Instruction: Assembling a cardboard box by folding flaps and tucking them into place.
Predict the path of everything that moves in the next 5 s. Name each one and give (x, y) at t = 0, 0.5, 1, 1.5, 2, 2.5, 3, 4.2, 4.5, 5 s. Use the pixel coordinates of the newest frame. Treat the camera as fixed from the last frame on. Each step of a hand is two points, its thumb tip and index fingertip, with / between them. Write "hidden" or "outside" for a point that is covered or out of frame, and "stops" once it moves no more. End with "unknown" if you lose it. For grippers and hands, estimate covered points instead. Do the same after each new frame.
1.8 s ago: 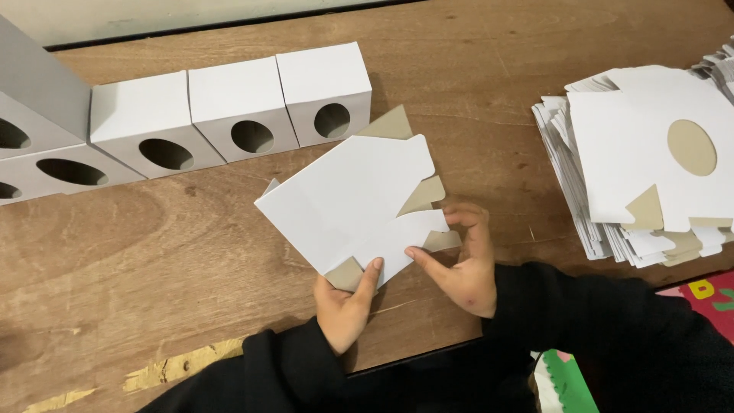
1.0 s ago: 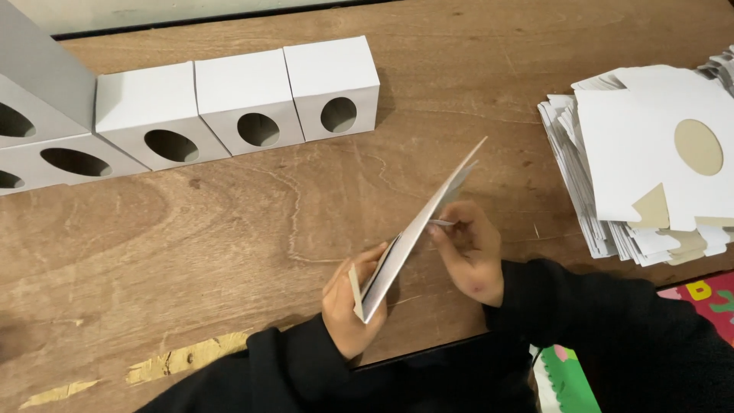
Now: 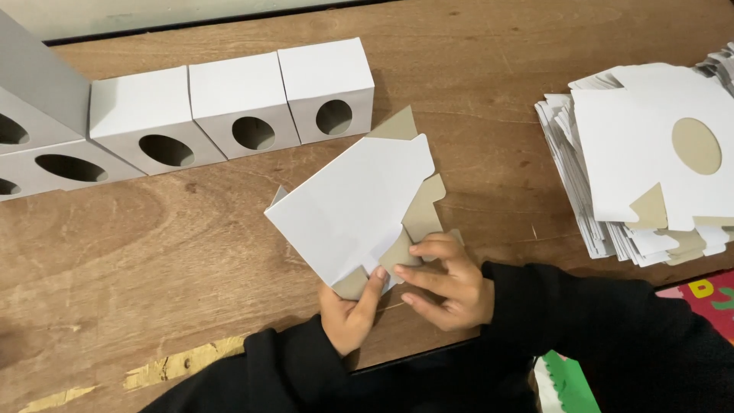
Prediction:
white cardboard box blank: (361, 204) (356, 202) (396, 215) (399, 220) (408, 225) (402, 223) (395, 219) (372, 206) stops
left hand: (382, 272)/(380, 245) (387, 266)/(381, 246) (399, 278)/(390, 244) (404, 278)/(387, 241) (401, 272)/(393, 240) (398, 269)/(387, 240) (392, 265)/(378, 238) (394, 250)/(368, 237) (393, 248)/(367, 233) (392, 245)/(365, 230)
right hand: (405, 292)/(400, 269) (429, 283)/(418, 271) (429, 267)/(402, 227) (421, 264)/(413, 237) (426, 251)/(421, 225) (421, 265)/(405, 227) (420, 267)/(411, 230) (408, 264)/(405, 251) (409, 268)/(405, 256) (409, 264)/(409, 257)

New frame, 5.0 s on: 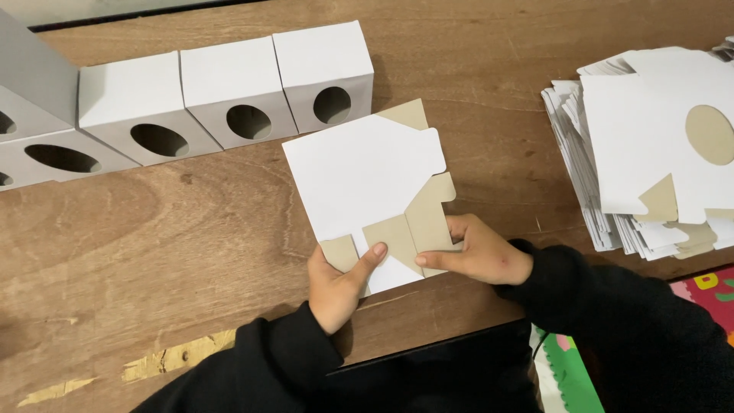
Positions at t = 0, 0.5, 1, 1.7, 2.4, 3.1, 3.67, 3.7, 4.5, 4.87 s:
white cardboard box blank: (370, 196) (374, 199) (373, 199) (373, 199) (412, 221) (403, 215) (401, 214) (399, 212) (385, 205) (385, 204)
left hand: (393, 239)/(365, 224) (391, 242)/(368, 227) (395, 242)/(368, 226) (392, 240)/(368, 227) (413, 271)/(390, 242) (406, 264)/(382, 237) (406, 266)/(386, 241) (404, 266)/(385, 241) (403, 254)/(376, 232) (400, 255)/(375, 232)
right hand: (411, 259)/(411, 252) (413, 265)/(415, 258) (414, 269)/(414, 258) (418, 275)/(412, 257) (405, 249)/(402, 221) (411, 247)/(407, 217) (415, 256)/(407, 224) (415, 256)/(408, 225) (416, 267)/(407, 240) (416, 270)/(405, 240)

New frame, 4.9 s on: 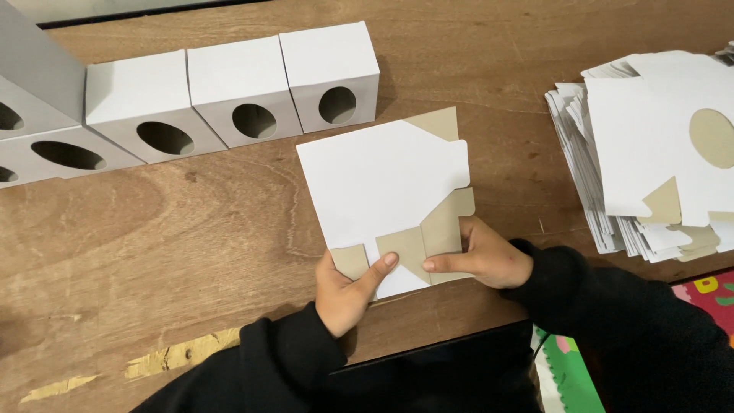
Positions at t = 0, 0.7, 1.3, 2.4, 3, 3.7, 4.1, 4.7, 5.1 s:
white cardboard box blank: (389, 204) (382, 202) (372, 197) (363, 192) (357, 190) (404, 216) (411, 198) (430, 185) (428, 196)
left hand: (404, 254)/(379, 232) (401, 251)/(377, 230) (398, 248)/(370, 229) (390, 242)/(363, 226) (388, 239)/(360, 224) (401, 272)/(361, 243) (405, 274)/(342, 264) (381, 246)/(366, 238) (385, 253)/(371, 237)
right hand: (420, 270)/(408, 240) (418, 268)/(411, 240) (417, 268)/(414, 246) (418, 270)/(412, 244) (419, 257)/(421, 216) (434, 243)/(420, 236) (442, 241)/(441, 243) (455, 235)/(438, 221) (453, 242)/(443, 234)

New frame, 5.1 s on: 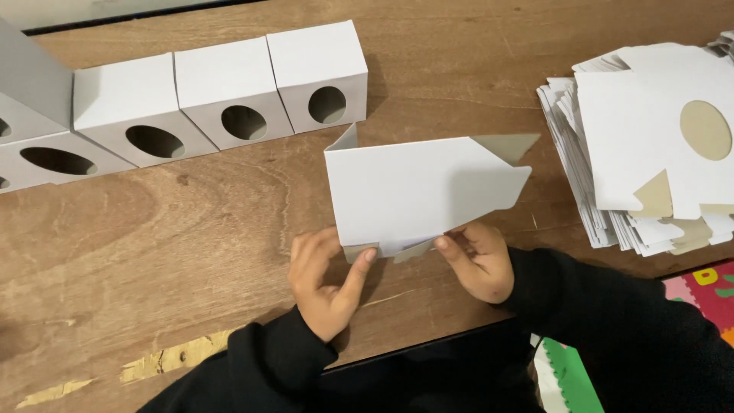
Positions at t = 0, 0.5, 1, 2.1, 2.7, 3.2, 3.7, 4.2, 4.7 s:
white cardboard box blank: (417, 193) (401, 207) (387, 196) (368, 189) (362, 187) (375, 190) (394, 201) (390, 201) (395, 212)
left hand: (375, 251)/(360, 235) (384, 261)/(355, 247) (373, 256)/(339, 253) (388, 255)/(345, 226) (375, 253)/(336, 217) (379, 260)/(340, 227) (389, 269)/(353, 237) (396, 269)/(362, 234) (381, 250)/(366, 243)
right hand: (444, 238)/(434, 230) (426, 252)/(426, 260) (419, 258)/(415, 247) (419, 262)/(409, 221) (416, 267)/(409, 226) (410, 270)/(404, 259) (415, 263)/(423, 275) (432, 246)/(417, 241) (445, 229)/(433, 204)

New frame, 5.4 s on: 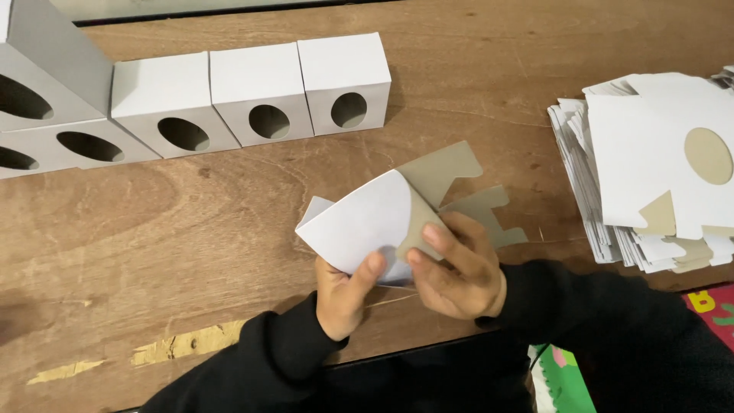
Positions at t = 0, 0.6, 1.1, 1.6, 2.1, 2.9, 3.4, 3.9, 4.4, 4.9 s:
white cardboard box blank: (384, 224) (379, 229) (381, 244) (382, 252) (389, 259) (390, 260) (397, 256) (402, 255) (405, 249) (385, 247)
left hand: (383, 247)/(383, 224) (381, 251)/(368, 228) (395, 269)/(354, 221) (394, 269)/(378, 245) (406, 277)/(394, 282) (403, 286)/(390, 287) (413, 284)/(387, 284) (411, 279)/(389, 277) (408, 283)/(387, 260) (399, 267)/(384, 276)
right hand: (424, 248)/(405, 255) (430, 279)/(430, 242) (440, 256)/(430, 231) (432, 250)/(435, 242) (443, 252)/(440, 247) (437, 264)/(438, 256) (448, 256)/(441, 248) (450, 261)/(436, 237) (456, 253)/(440, 230) (433, 231)/(426, 227)

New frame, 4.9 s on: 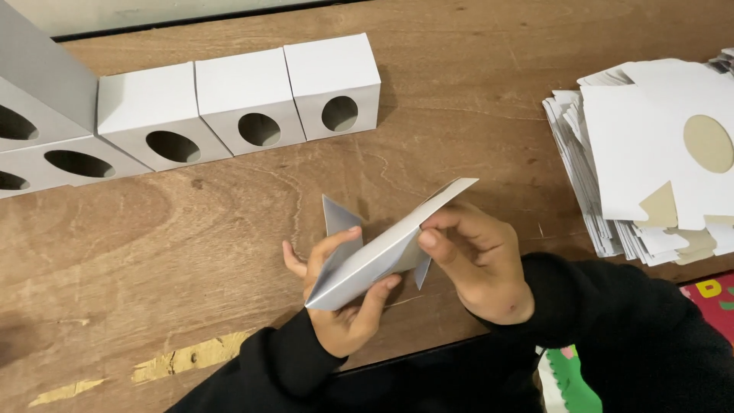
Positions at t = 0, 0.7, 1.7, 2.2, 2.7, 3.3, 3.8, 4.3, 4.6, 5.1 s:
white cardboard box blank: (378, 255) (349, 252) (345, 253) (342, 249) (337, 245) (335, 239) (328, 236) (324, 230) (325, 230) (321, 243)
left hand: (394, 274)/(380, 284) (365, 269)/(341, 248) (359, 268)/(342, 257) (354, 267)/(331, 247) (344, 260)/(325, 228) (340, 258)/(315, 224) (333, 255)/(310, 225) (324, 248)/(314, 237) (355, 246)/(312, 223) (353, 244)/(314, 233)
right hand: (427, 238)/(420, 233) (407, 237)/(396, 228) (405, 252)/(396, 240) (402, 246)/(399, 246) (404, 246)/(402, 248) (403, 243)/(392, 244) (399, 246)/(392, 242) (399, 244)/(386, 240) (400, 239)/(382, 237) (395, 232)/(382, 236)

